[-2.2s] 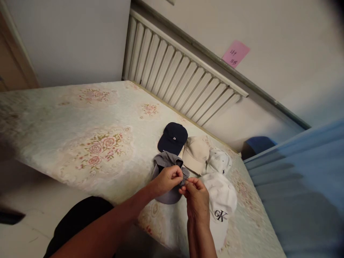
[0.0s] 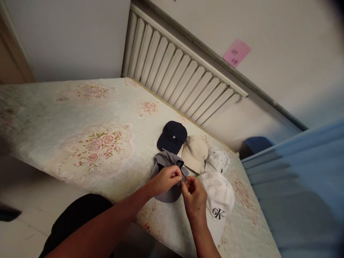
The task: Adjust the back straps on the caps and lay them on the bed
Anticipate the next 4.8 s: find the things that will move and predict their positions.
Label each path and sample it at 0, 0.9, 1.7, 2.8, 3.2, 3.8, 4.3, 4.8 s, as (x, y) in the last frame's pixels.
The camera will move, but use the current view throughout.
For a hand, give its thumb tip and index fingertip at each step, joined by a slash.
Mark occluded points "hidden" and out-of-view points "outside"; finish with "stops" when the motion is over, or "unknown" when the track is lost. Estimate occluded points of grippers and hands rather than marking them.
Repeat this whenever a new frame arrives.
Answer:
gray baseball cap with white lettering: (167, 170) (167, 171) (167, 171) (170, 174) (170, 174) (170, 175) (171, 177) (171, 179)
left hand: (180, 179)/(180, 179) (183, 193)/(182, 181) (180, 187)/(180, 181) (182, 185)/(180, 181) (181, 185)/(180, 182) (181, 188)/(180, 185) (180, 189)/(180, 189) (182, 186)/(180, 189)
right hand: (182, 182)/(185, 179) (183, 182)/(186, 181) (183, 181)/(184, 184) (188, 185)/(183, 188) (189, 182)/(190, 179) (185, 182)/(188, 185) stops

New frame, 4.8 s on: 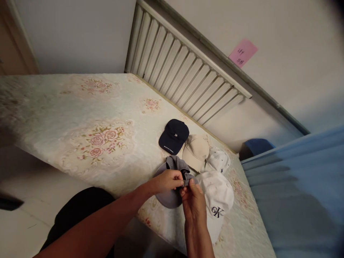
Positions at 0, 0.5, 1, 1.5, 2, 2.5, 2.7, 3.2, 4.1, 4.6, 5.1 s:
gray baseball cap with white lettering: (173, 176) (173, 177) (172, 178) (176, 183) (175, 190) (173, 192) (173, 191) (172, 191) (168, 193) (171, 189) (172, 188)
left hand: (183, 183)/(181, 186) (182, 187)/(181, 188) (184, 183)/(182, 186) (175, 175)/(177, 169) (169, 168)/(171, 166) (168, 166)/(172, 161) (169, 165)/(173, 160) (186, 179)/(189, 176) (171, 159)/(176, 165) (165, 155)/(174, 156) (165, 154)/(175, 155)
right hand: (190, 178)/(191, 184) (192, 179)/(193, 186) (190, 180)/(189, 184) (195, 177)/(193, 177) (201, 178)/(200, 177) (201, 177)/(200, 176) (201, 176)/(199, 174) (199, 175)/(198, 174) (189, 174)/(184, 171) (199, 175)/(196, 170) (202, 177)/(198, 170)

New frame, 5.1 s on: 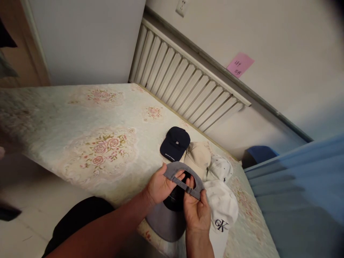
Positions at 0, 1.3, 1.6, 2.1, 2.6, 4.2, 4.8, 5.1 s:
gray baseball cap with white lettering: (174, 199) (174, 199) (174, 201) (174, 200) (174, 201) (186, 194) (186, 202) (191, 206)
right hand: (205, 187)/(200, 180) (201, 186)/(200, 181) (197, 183)/(196, 178) (203, 186)/(200, 180) (194, 181)/(191, 176) (206, 197)/(199, 187) (209, 219)/(203, 210) (215, 224)/(210, 212)

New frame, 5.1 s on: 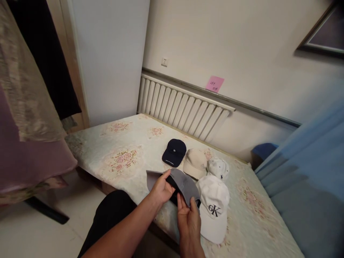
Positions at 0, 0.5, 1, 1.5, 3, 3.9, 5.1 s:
gray baseball cap with white lettering: (177, 185) (175, 186) (173, 188) (171, 188) (171, 187) (172, 190) (172, 197)
left hand: (172, 171)/(175, 171) (166, 171)/(170, 173) (159, 174)/(160, 182) (157, 172)/(163, 178) (163, 183)/(165, 178) (162, 186)/(166, 181) (145, 178)/(164, 179)
right hand: (193, 195)/(193, 190) (195, 196)/(194, 191) (194, 194)/(193, 190) (188, 195)/(185, 186) (188, 194)/(188, 189) (185, 195)/(185, 189) (190, 197)/(187, 192)

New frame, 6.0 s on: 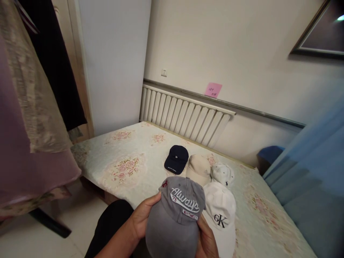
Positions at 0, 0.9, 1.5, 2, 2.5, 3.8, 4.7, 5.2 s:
gray baseball cap with white lettering: (176, 214) (177, 217) (173, 225) (176, 212) (176, 193) (173, 188) (170, 187) (170, 187)
left hand: (164, 195)/(175, 196) (164, 206)/(172, 198) (162, 209)/(171, 203) (167, 201)/(176, 197) (170, 179)/(177, 179) (167, 174)/(175, 176) (170, 176)/(176, 177) (170, 177)/(175, 178)
right hand: (198, 212)/(192, 202) (198, 217)/(191, 205) (193, 220)/(186, 210) (194, 219)/(190, 211) (191, 203)/(190, 197) (185, 194)/(184, 192) (178, 183)/(179, 178) (177, 181)/(178, 177)

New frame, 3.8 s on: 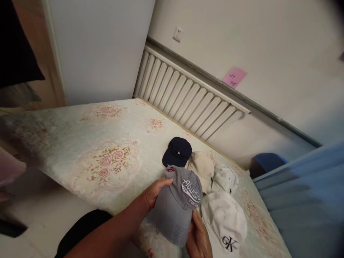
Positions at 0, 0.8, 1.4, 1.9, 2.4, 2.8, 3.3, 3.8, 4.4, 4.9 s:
right hand: (194, 211)/(190, 204) (189, 201)/(191, 192) (189, 196)/(190, 191) (190, 197)/(188, 193) (190, 197)/(188, 191) (190, 198)/(187, 191) (190, 197)/(186, 191) (189, 197)/(187, 191) (189, 197)/(188, 191) (193, 203)/(197, 193)

